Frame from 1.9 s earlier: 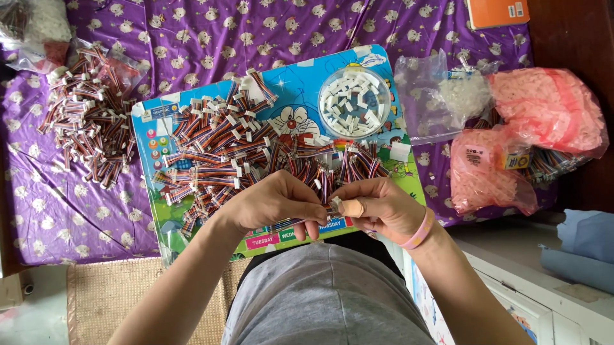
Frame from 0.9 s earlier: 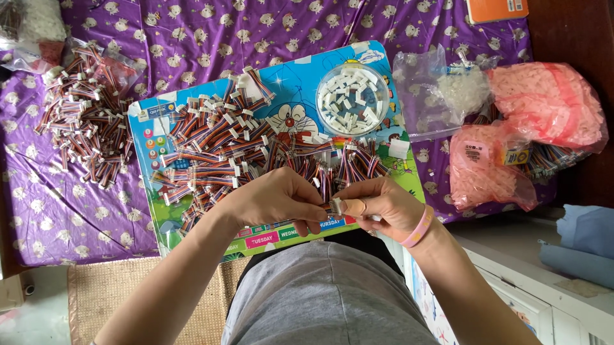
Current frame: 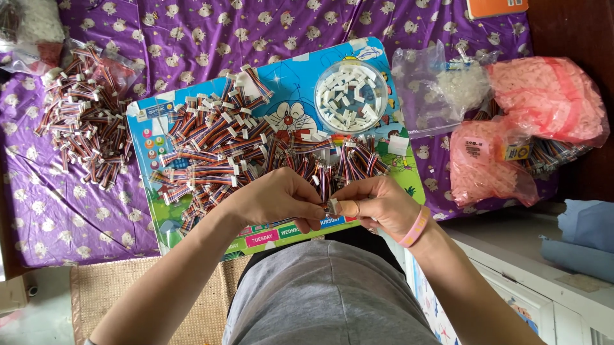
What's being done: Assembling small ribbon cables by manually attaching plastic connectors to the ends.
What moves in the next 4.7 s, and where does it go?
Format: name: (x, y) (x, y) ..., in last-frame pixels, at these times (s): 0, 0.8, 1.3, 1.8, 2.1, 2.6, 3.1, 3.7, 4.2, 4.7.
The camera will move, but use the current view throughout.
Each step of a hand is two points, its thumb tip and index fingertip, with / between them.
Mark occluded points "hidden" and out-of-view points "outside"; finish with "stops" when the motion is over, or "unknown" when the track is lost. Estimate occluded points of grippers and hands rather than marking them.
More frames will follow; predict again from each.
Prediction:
multicolored ribbon cable: (309, 213) (315, 198) (313, 198) (305, 196) hidden hidden hidden hidden hidden hidden
multicolored ribbon cable: hidden hidden hidden hidden hidden (328, 160) (326, 149) (323, 207) (330, 173) (319, 194)
small white plastic connector: (333, 206) (326, 191) (325, 191) (314, 191) hidden hidden hidden hidden hidden hidden
handful of white connectors: hidden hidden hidden hidden (366, 188) hidden hidden (371, 195) (360, 189) (360, 199)
left hand: (324, 217)/(328, 217) (321, 198)/(322, 209) (315, 192)/(319, 201) (307, 193)/(311, 196) (287, 147)/(293, 147) (317, 149)/(323, 146) (345, 158)/(354, 170) (340, 195)/(339, 209) (326, 167)/(333, 180) (328, 196)/(331, 206)
right hand: (333, 209)/(331, 200) (325, 194)/(326, 188) (324, 194)/(325, 188) (316, 197)/(319, 193) (354, 159)/(346, 165) (342, 168)/(344, 173) (337, 179)/(336, 190) (340, 167)/(349, 187) (342, 148)/(336, 165) (341, 183)/(332, 168)

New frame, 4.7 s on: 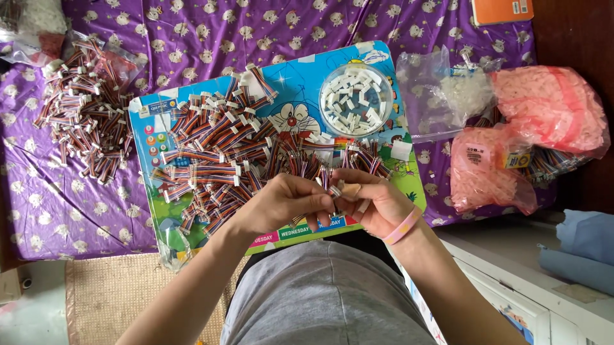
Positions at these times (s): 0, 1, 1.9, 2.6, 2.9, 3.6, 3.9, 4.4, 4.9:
multicolored ribbon cable: (323, 199) (299, 219) (310, 218) (308, 213) (307, 207) (314, 204) (316, 199) (317, 193) hidden
small white plastic connector: (335, 191) (336, 203) (336, 208) (334, 205) (332, 198) (332, 198) (327, 195) (327, 192) hidden
left hand: (333, 202)/(335, 212) (325, 219)/(323, 229) (330, 222)/(330, 225) (328, 212)/(328, 218) (330, 201)/(328, 210) (323, 197)/(325, 208) (320, 198)/(322, 211) (320, 196)/(311, 206) (223, 151)/(236, 142)
right hand: (344, 189)/(335, 173) (345, 208)/(335, 195) (339, 213)/(332, 201) (332, 207)/(333, 199) (329, 198)/(332, 191) (326, 196)/(329, 191) (325, 199)/(325, 192) (324, 195)/(326, 188) (346, 176)/(342, 182)

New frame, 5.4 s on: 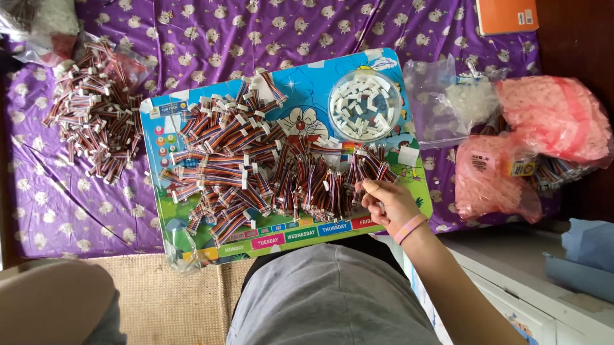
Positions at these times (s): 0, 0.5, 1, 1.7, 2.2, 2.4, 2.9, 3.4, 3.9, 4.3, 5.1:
multicolored ribbon cable: hidden hidden (306, 184) (324, 183) (318, 179) (313, 180) (313, 236) (303, 193) (304, 213) (293, 224) (279, 225)
small white plastic connector: hidden hidden hidden hidden hidden hidden hidden (313, 187) (318, 208) (313, 206) (319, 208)
handful of white connectors: hidden hidden hidden hidden hidden hidden hidden (342, 206) (342, 220) hidden hidden
left hand: (218, 157)/(228, 145) (210, 167)/(215, 157) (230, 135)/(234, 118) (331, 202)/(338, 210) (326, 204)/(329, 210) (324, 197)/(323, 214) (331, 217)/(334, 224) (309, 196)/(317, 201) (312, 218)/(318, 225) (304, 218)/(311, 227) (305, 221)/(307, 229)
right hand: (363, 181)/(358, 186) (321, 196)/(319, 200) (308, 198)/(315, 200) (318, 210)/(320, 210) (319, 214)/(314, 221) (319, 220)/(319, 233) (319, 194)/(314, 198) (339, 186)/(323, 175) (328, 206)/(321, 184) (316, 214)/(312, 202) (323, 212)/(314, 200)

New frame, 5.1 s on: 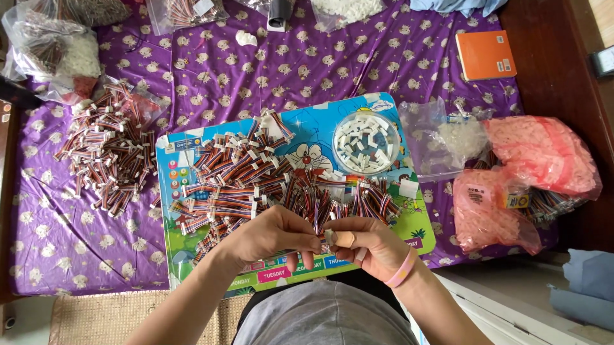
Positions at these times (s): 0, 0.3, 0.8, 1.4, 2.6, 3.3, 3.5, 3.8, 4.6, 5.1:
multicolored ribbon cable: (293, 251) (287, 251) (284, 247) (286, 243) (299, 235) (303, 235) stops
left hand: (319, 247)/(321, 255) (320, 243)/(324, 248) (321, 241)/(324, 245) (320, 239)/(323, 242) (318, 218)/(320, 234) (318, 227)/(322, 238) (317, 227)/(319, 241) (322, 223)/(325, 235) (311, 218)/(312, 228) (317, 220)/(316, 231)
right hand: (334, 239)/(324, 227) (337, 234)/(328, 222) (334, 236)/(328, 221) (329, 233)/(326, 226) (330, 225)/(327, 220) (329, 224)/(326, 219) (321, 227)/(323, 225) stops

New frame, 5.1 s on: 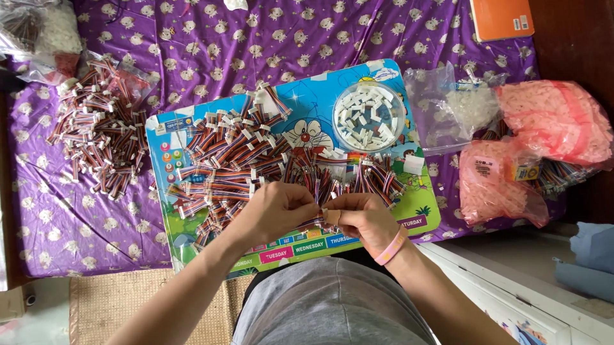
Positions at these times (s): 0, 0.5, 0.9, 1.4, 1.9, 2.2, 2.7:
multicolored ribbon cable: (303, 222) (250, 178) stops
multicolored ribbon cable: hidden hidden (298, 201) (291, 194) (301, 193) (301, 201) (311, 250)
small white plastic connector: (324, 215) (246, 156) stops
left hand: (315, 205)/(315, 217) (259, 186)/(254, 175) (306, 227)/(288, 227) (297, 218)/(289, 233) (311, 214)/(307, 233) (309, 198)/(306, 220) (334, 239)/(321, 254)
right hand: (324, 215)/(321, 210) (341, 194)/(347, 210) (322, 222)/(323, 233) (287, 228)/(293, 243) (307, 228)/(301, 229) (301, 232)/(310, 247) (319, 209)/(317, 226)

